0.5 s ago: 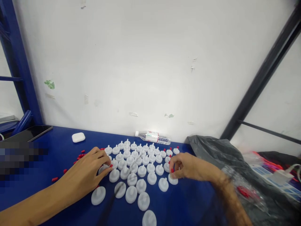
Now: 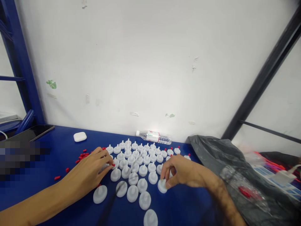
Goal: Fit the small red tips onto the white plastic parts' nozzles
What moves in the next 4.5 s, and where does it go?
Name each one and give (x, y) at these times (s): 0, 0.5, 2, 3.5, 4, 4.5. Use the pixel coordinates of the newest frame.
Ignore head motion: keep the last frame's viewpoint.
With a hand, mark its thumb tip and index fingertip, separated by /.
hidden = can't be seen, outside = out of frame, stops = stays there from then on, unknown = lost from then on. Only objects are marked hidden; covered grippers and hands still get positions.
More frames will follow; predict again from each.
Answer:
white plastic nozzle part: (163, 186) (150, 165) (127, 174) (122, 173) (119, 171) (121, 166)
right hand: (167, 187)/(163, 182) (150, 165)/(149, 164) (121, 181)/(122, 171) (121, 185)/(121, 169) (119, 189)/(115, 179) (132, 170)/(121, 163)

